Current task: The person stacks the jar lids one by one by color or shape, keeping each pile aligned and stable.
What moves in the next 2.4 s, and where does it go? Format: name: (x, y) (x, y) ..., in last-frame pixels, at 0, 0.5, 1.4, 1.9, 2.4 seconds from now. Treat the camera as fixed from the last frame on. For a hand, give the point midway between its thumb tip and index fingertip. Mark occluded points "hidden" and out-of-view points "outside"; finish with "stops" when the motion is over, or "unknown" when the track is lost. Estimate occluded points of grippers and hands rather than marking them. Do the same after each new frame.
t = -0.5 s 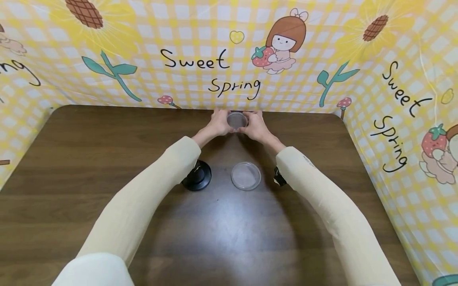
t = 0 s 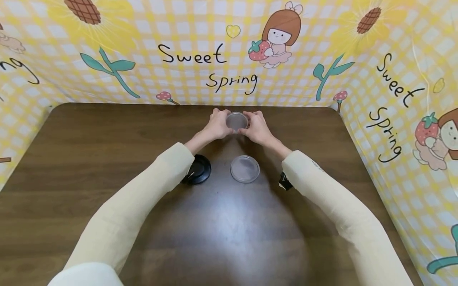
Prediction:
clear round plastic lid: (237, 122) (237, 131) (243, 154) (244, 164) (244, 166)
left hand: (226, 122) (226, 132) (231, 152) (233, 162) (234, 164)
right hand: (233, 122) (234, 131) (240, 154) (240, 162) (242, 165)

